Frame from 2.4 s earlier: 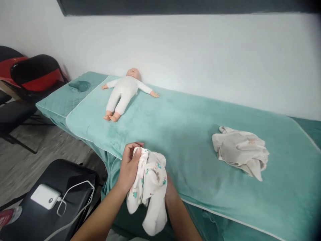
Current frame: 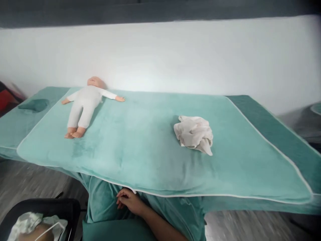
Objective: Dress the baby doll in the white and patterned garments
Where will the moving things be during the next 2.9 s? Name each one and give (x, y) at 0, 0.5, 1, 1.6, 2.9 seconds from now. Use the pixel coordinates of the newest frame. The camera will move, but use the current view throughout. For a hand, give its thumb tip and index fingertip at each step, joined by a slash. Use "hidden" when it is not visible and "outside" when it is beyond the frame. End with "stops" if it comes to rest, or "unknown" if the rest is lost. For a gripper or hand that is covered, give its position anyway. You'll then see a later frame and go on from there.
right hand: (117, 198)/(118, 197) (164, 191)/(156, 188) outside outside (172, 237)/outside

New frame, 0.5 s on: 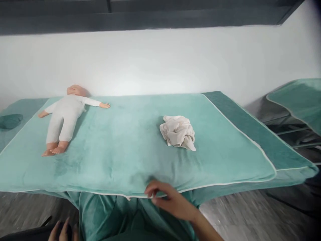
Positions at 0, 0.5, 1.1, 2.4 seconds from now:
right hand: (154, 198)/(146, 195) outside outside outside

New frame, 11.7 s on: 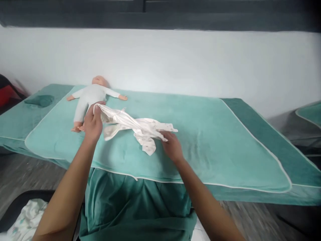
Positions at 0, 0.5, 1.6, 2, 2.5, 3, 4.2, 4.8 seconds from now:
white baby top with patterned sleeves: (128, 123) (120, 113) (109, 126) (134, 126) (121, 138) (120, 137) (145, 139) (146, 132)
white patterned baby pants: (147, 143) (147, 143) (203, 140) (208, 153) stops
left hand: (98, 105)/(105, 104) (62, 103)/(76, 103) (126, 132)/(125, 134) (132, 110)/(131, 115) (111, 113)/(105, 105) (109, 130)/(106, 118) (118, 124)/(122, 121) (117, 114)/(111, 114)
right hand: (162, 138)/(158, 134) (171, 108)/(169, 104) (206, 148)/(205, 144) (149, 154)/(155, 136) (156, 109)/(154, 110) (125, 129)/(126, 132) (169, 119)/(162, 118) (176, 115)/(176, 116)

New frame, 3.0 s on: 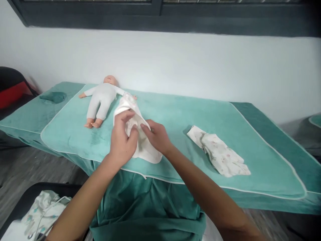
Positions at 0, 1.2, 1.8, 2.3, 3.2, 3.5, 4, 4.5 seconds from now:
white baby top with patterned sleeves: (139, 133) (162, 137) (159, 130) (152, 127) (152, 120) stops
left hand: (133, 124)/(131, 113) (135, 120)/(139, 118) (132, 112)/(126, 111) (145, 120)/(146, 117) (146, 111)/(142, 106) (146, 111)/(142, 106) (144, 115)/(142, 109) (144, 116)/(142, 109)
right hand: (142, 126)/(142, 129) (186, 118)/(178, 117) (190, 115)/(189, 117) (158, 119)/(159, 116) (159, 111)/(161, 107) (159, 111)/(161, 107) (158, 112)/(161, 108) (155, 115)/(155, 111)

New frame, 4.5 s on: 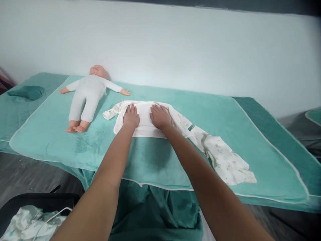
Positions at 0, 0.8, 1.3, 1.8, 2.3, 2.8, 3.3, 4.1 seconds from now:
right hand: (151, 114)/(151, 108) (142, 162)/(135, 146) unknown

